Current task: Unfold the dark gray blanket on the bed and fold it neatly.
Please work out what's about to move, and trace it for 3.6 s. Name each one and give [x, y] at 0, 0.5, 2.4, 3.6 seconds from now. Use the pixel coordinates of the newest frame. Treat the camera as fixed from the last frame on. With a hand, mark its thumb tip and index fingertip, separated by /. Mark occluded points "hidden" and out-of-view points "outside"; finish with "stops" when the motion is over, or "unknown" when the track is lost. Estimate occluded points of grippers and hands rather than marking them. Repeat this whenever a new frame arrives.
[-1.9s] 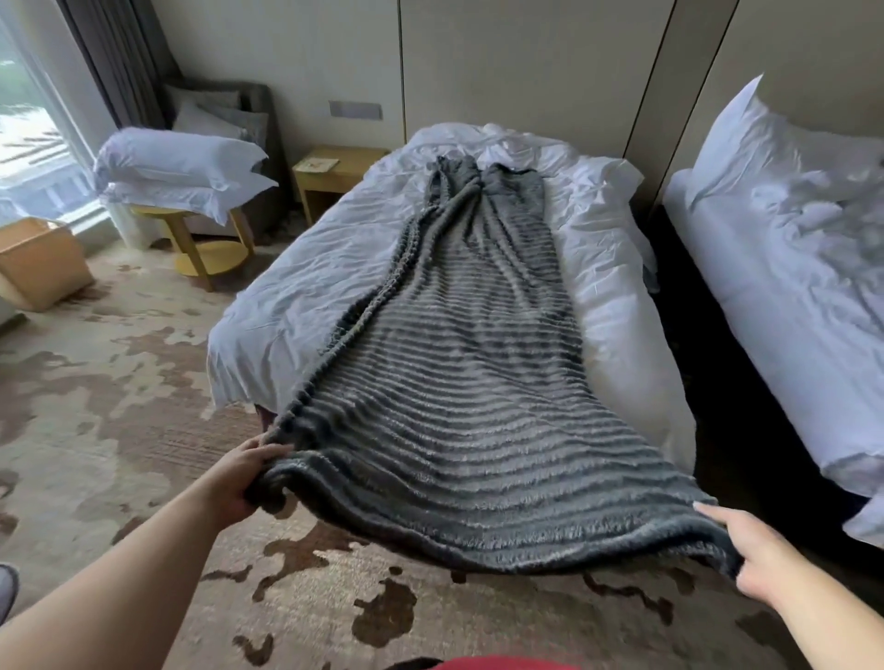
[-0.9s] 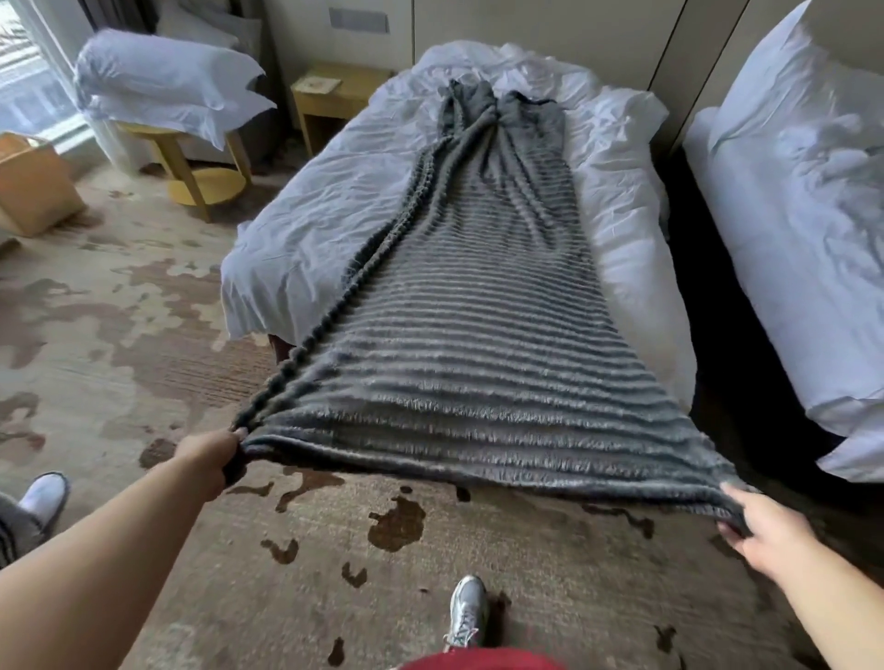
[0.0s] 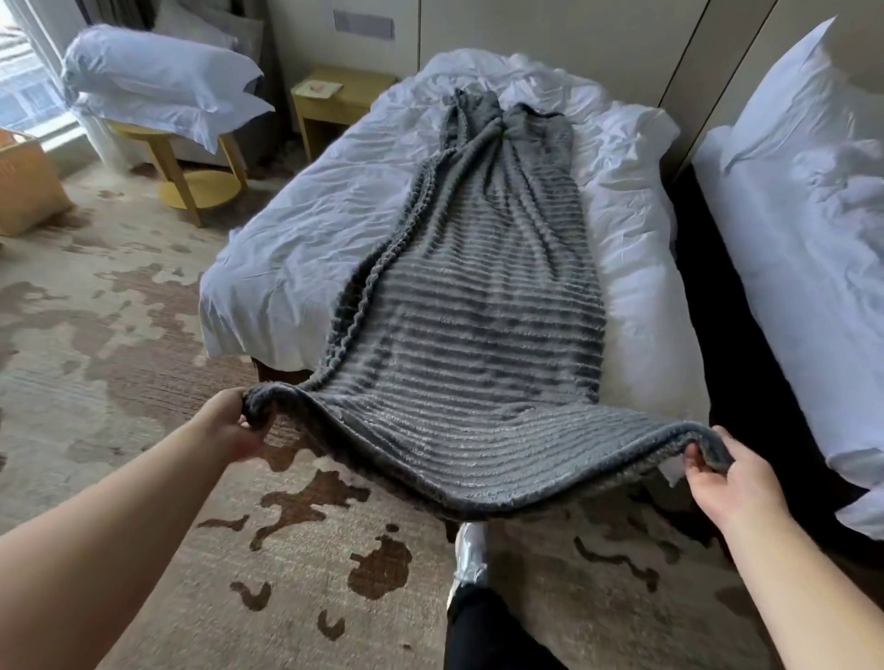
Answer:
dark gray ribbed blanket: [483, 325] [491, 242] [482, 244] [498, 243]
left hand: [266, 392]/[274, 393] [337, 247]/[338, 258] [298, 275]/[290, 293] [344, 244]/[349, 251]
right hand: [710, 432]/[710, 424] [630, 282]/[626, 286] [657, 344]/[655, 347] [655, 300]/[656, 303]

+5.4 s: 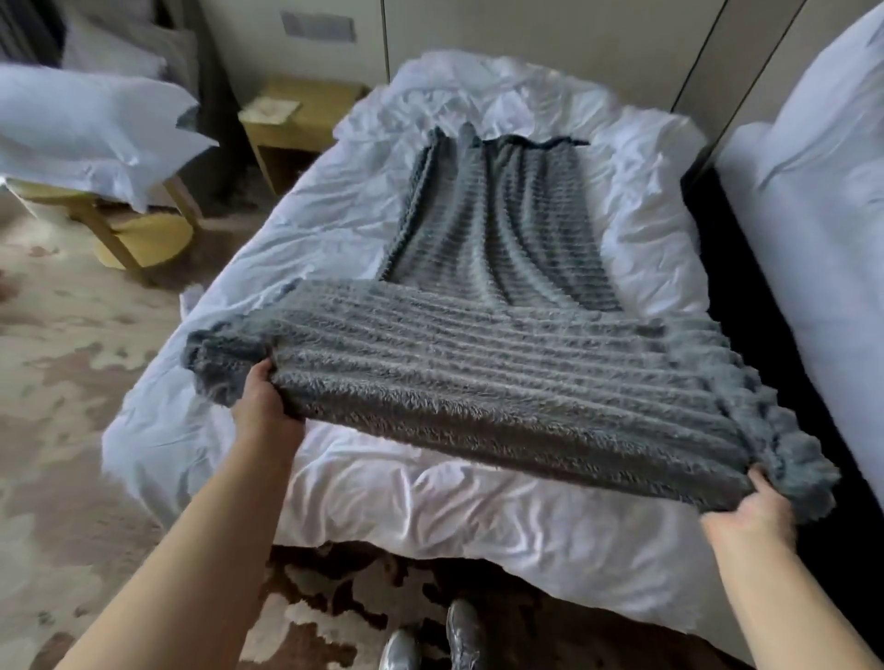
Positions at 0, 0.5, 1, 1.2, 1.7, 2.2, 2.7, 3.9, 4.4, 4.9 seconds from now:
dark gray ribbed blanket: [504, 332] [458, 427] [404, 538] [399, 539] [443, 408] [475, 344] [472, 350] [449, 391] [427, 453] [466, 340]

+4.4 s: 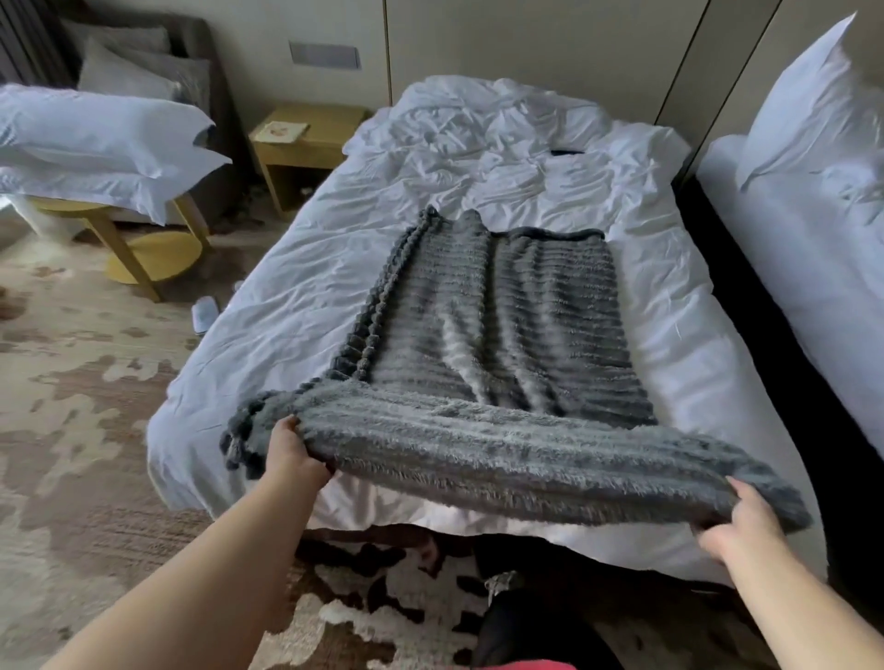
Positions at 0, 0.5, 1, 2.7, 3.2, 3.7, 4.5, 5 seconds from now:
dark gray ribbed blanket: [504, 394] [507, 314] [499, 326] hidden [508, 408] [514, 336] [501, 325] [507, 327]
left hand: [307, 410]/[324, 414] [403, 348]/[404, 350] [404, 379]/[398, 370] unknown
right hand: [716, 466]/[714, 478] [610, 356]/[614, 362] [603, 378]/[606, 378] unknown

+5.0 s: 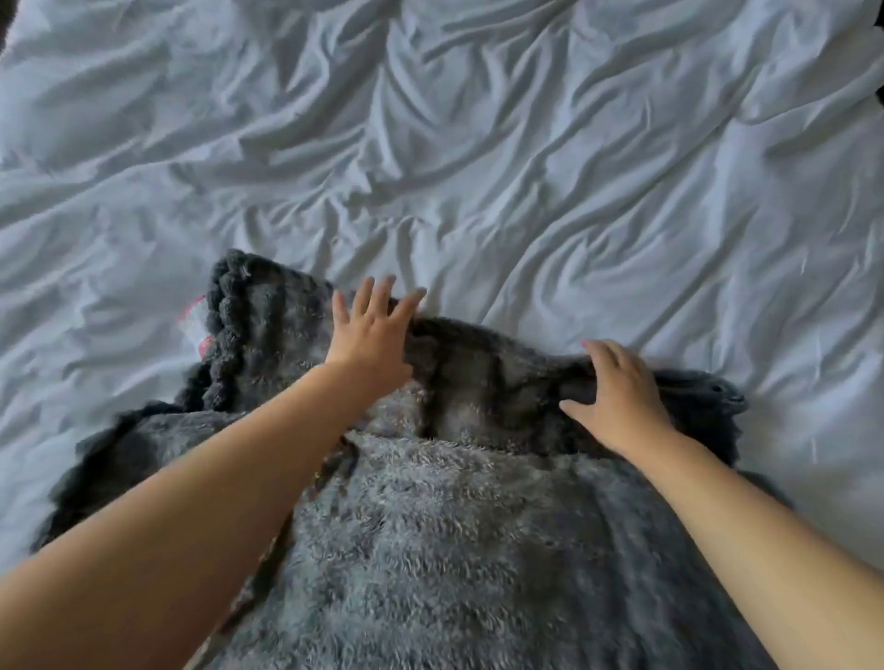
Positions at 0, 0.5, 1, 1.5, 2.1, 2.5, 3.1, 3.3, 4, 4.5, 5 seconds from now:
dark gray ribbed blanket: [463, 477] [451, 473] [464, 579] [468, 662] [450, 653] [426, 622] [417, 611] [438, 597] outside [518, 666] [530, 669]
left hand: [408, 362]/[414, 286] [315, 341]/[296, 320] [190, 459]/[220, 420] [82, 597]/[112, 542] [166, 609]/[165, 526] [346, 605]/[363, 506] [316, 623]/[353, 553] [359, 598]/[349, 570] [740, 637]/[695, 564] outside/[686, 606] [696, 662]/[634, 618]
right hand: [558, 397]/[583, 339] [619, 377]/[626, 375] [755, 551]/[750, 507] outside outside/[741, 636] [495, 646]/[470, 550] [470, 602]/[460, 523] [553, 580]/[535, 522] outside [740, 628]/[710, 647] [770, 662]/outside

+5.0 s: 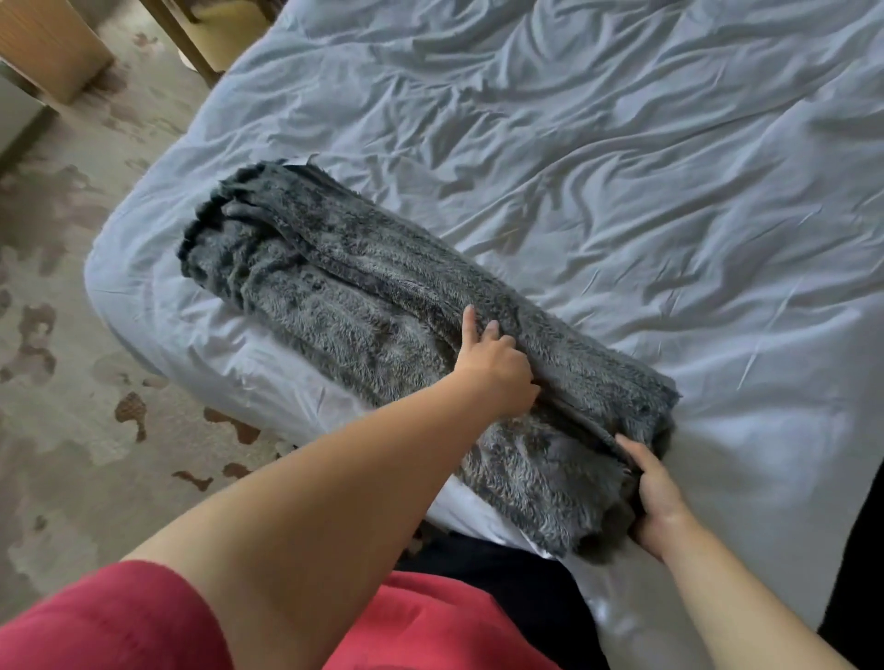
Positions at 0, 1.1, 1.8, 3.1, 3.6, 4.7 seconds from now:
dark gray ribbed blanket: [435, 345] [319, 275] [345, 285] [355, 288] [335, 268] [255, 219]
left hand: [543, 382]/[522, 370] [361, 265]/[378, 253] [414, 339]/[413, 258] [388, 345]/[410, 325] [343, 282]/[353, 285] [238, 224]/[242, 237]
right hand: [609, 439]/[582, 446] [367, 249]/[405, 289] [477, 301]/[474, 292] [490, 337]/[460, 348] [389, 271]/[455, 318] [232, 171]/[271, 159]

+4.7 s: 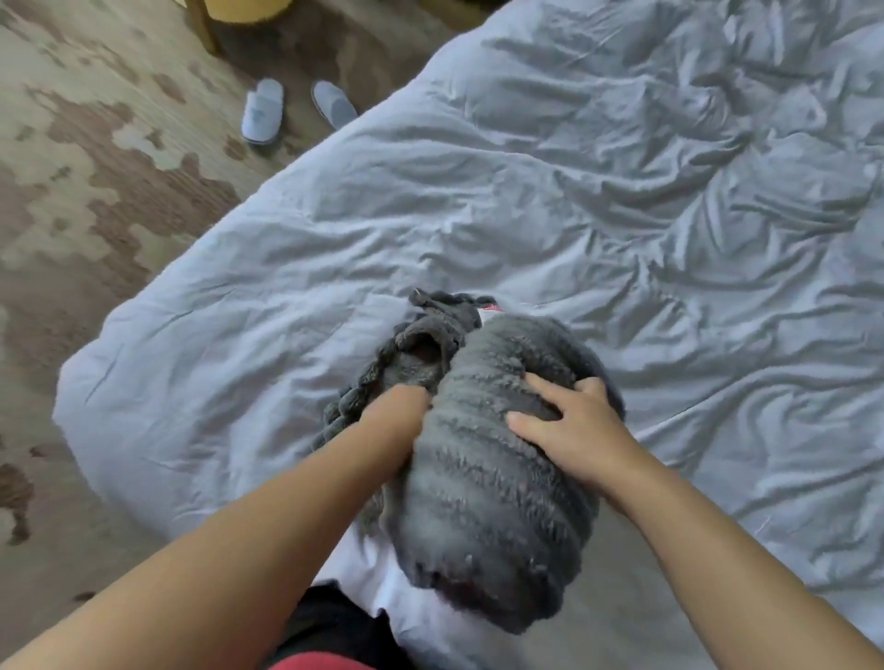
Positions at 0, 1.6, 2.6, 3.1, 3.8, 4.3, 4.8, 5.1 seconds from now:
dark gray ribbed blanket: [483, 449] [397, 375] [426, 398] [419, 397] [435, 451] [423, 430] [417, 414] [440, 428]
left hand: [419, 418]/[412, 429] [342, 352]/[328, 341] [356, 354]/[303, 353] [347, 421]/[289, 398] [402, 407]/[372, 354] [373, 427]/[334, 396] [373, 414]/[337, 392] [378, 373]/[344, 349]
right hand: [502, 407]/[520, 369] [391, 323]/[384, 297] [400, 302]/[389, 275] unknown

